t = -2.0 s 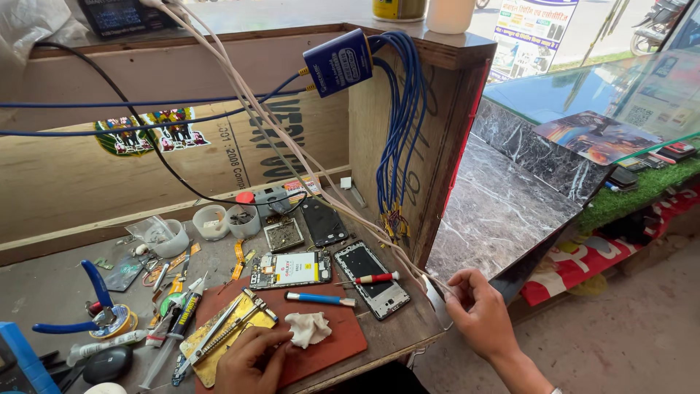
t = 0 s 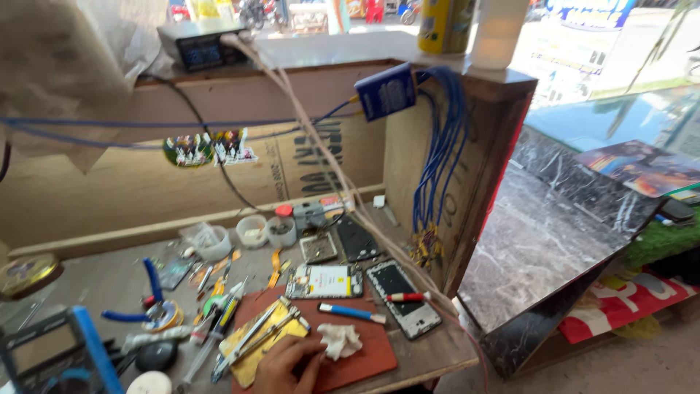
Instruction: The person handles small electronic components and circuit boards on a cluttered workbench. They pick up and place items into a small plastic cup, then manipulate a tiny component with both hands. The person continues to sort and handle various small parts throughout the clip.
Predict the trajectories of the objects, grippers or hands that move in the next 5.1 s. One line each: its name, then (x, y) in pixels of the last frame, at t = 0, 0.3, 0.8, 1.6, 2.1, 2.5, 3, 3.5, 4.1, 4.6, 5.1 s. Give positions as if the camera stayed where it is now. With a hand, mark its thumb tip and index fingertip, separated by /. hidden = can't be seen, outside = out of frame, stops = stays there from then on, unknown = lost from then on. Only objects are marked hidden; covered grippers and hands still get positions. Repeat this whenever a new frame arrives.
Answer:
pink charging cable: hidden (451, 316) (458, 359) (445, 292) (450, 276) (449, 266) (450, 258) (449, 262) (446, 268) stops
crumpled white tissue: (340, 340) (340, 340) (340, 340) (340, 340) (340, 340) (340, 340) (340, 340) (340, 340) (340, 340) (340, 340) (323, 311)
opened phone with white and yellow battery: (325, 281) (325, 281) (325, 281) (344, 274) (351, 270) (351, 262) (354, 256) (350, 260) (333, 260) stops
left hand: (323, 354)/(323, 344) (333, 354)/(331, 346) (326, 354)/(327, 343) (348, 285)/(351, 254) (359, 282)/(354, 249) (359, 274)/(355, 241) (363, 267)/(358, 237) (361, 268)/(356, 238) (341, 265)/(337, 235) (314, 280)/(317, 274) (305, 296)/(302, 284)

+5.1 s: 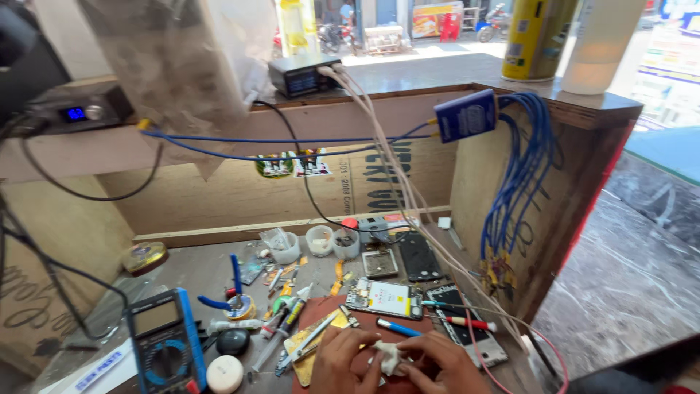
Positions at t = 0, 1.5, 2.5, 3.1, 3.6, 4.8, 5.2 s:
crumpled white tissue: (388, 357) (420, 367) (444, 362) (635, 333) hidden (600, 342) (600, 342)
left hand: (378, 357)/(375, 340) (416, 379)/(415, 368) (419, 372)/(417, 359) (428, 375)/(425, 364) (430, 375)/(427, 363) (425, 368)/(422, 358) (425, 367)/(423, 360)
right hand: (403, 368)/(398, 343) (447, 386)/(442, 362) (470, 380)/(463, 366) (647, 350)/(651, 339) (620, 363)/(618, 354) (434, 364)/(431, 347) (433, 364)/(431, 348)

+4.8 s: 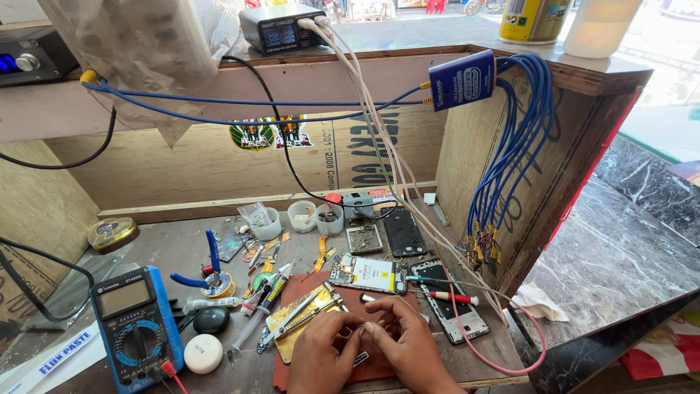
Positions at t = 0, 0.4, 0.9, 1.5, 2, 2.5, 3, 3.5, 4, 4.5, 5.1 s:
left hand: (359, 331)/(356, 322) (359, 330)/(357, 323) (359, 331)/(358, 323) (360, 330)/(358, 323) (359, 331)/(359, 323) (359, 332)/(358, 323) (359, 332)/(357, 325) (362, 331)/(360, 324) (290, 316)/(282, 304) (270, 336)/(265, 315) (308, 349)/(310, 333)

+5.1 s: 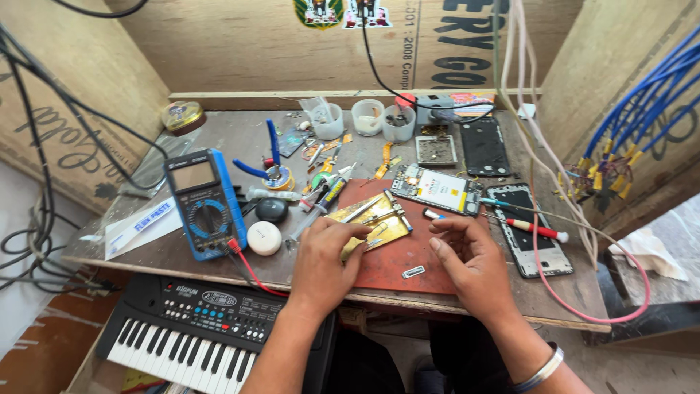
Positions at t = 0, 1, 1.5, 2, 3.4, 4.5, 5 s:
small plastic cup of parts: (327, 121) (327, 121) (327, 121) (327, 121) (327, 121) (326, 122) (341, 132)
small clear plastic bag: (316, 109) (316, 109) (316, 109) (316, 109) (316, 109) (312, 108) (332, 116)
small green spool: (323, 182) (323, 182) (323, 182) (323, 183) (356, 194) stops
small glue tube: (315, 195) (319, 185) (297, 183) hidden (316, 220) stops
left hand: (363, 247)/(366, 232) (321, 194)/(313, 165) (300, 192)/(287, 168) (322, 185)/(314, 168) (318, 155)/(321, 141) (336, 130)/(328, 110) (341, 137)/(342, 136)
right hand: (435, 244)/(436, 227) (436, 246)/(437, 229) (437, 247)/(438, 231) (437, 247)/(437, 231) (433, 248)/(433, 233) (425, 251)/(425, 237) (421, 253)/(421, 238)

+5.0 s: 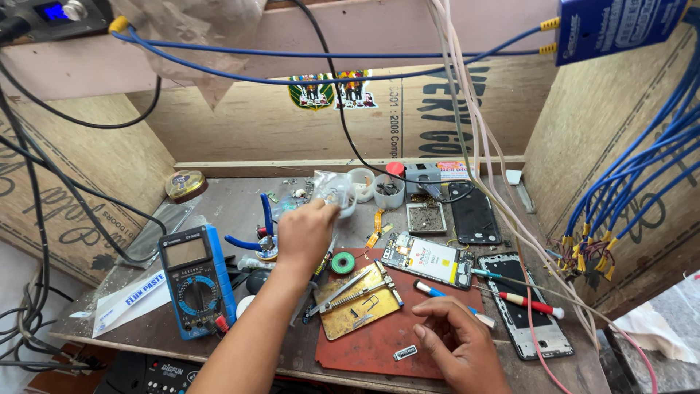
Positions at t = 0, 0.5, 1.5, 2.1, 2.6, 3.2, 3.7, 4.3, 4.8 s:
small plastic cup of parts: (339, 198) (402, 298) (417, 329) (413, 327) (418, 333) (421, 332) (425, 331) stops
small clear plastic bag: (330, 186) (406, 291) (472, 289) (471, 292) (466, 319) (472, 319) stops
small green circuit board: hidden hidden hidden hidden hidden hidden (427, 335) (443, 343) (445, 343)
left hand: (337, 211)/(338, 209) (373, 329)/(387, 314) (424, 364)/(410, 349) (426, 356)/(397, 326) (428, 358)/(405, 323) (430, 355)/(407, 302) (430, 355)/(410, 303) (436, 355)/(417, 303) (435, 356)/(419, 304)
right hand: (420, 331)/(419, 314) (439, 317)/(443, 288) (487, 311)/(500, 284) (487, 311)/(500, 286) (485, 309)/(502, 278) (430, 335)/(428, 316) (438, 351)/(437, 341) (460, 359)/(462, 352) (462, 358)/(464, 353)

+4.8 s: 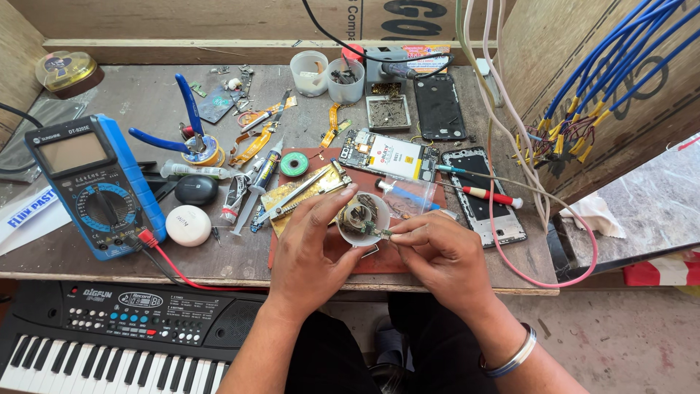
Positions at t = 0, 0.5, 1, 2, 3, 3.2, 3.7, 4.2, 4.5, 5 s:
small plastic cup of parts: (363, 219) (362, 219) (365, 219) (367, 217) (375, 214) (377, 215) (378, 215) (377, 215) (377, 212) (374, 208)
small green circuit board: (381, 233) (381, 233) (382, 232) (403, 212) (411, 225) (413, 227) (410, 225) stops
left hand: (369, 247)/(350, 189) (370, 246)/(350, 191) (372, 245)/(353, 190) (374, 245)/(354, 187) (382, 240)/(364, 186) (383, 241)/(366, 189) (384, 241)/(368, 191) (386, 241)/(364, 189) (386, 239)/(362, 189) (380, 235)/(359, 189)
right hand: (397, 246)/(400, 241) (397, 247)/(399, 241) (399, 245)/(402, 240) (425, 221)/(422, 206) stops

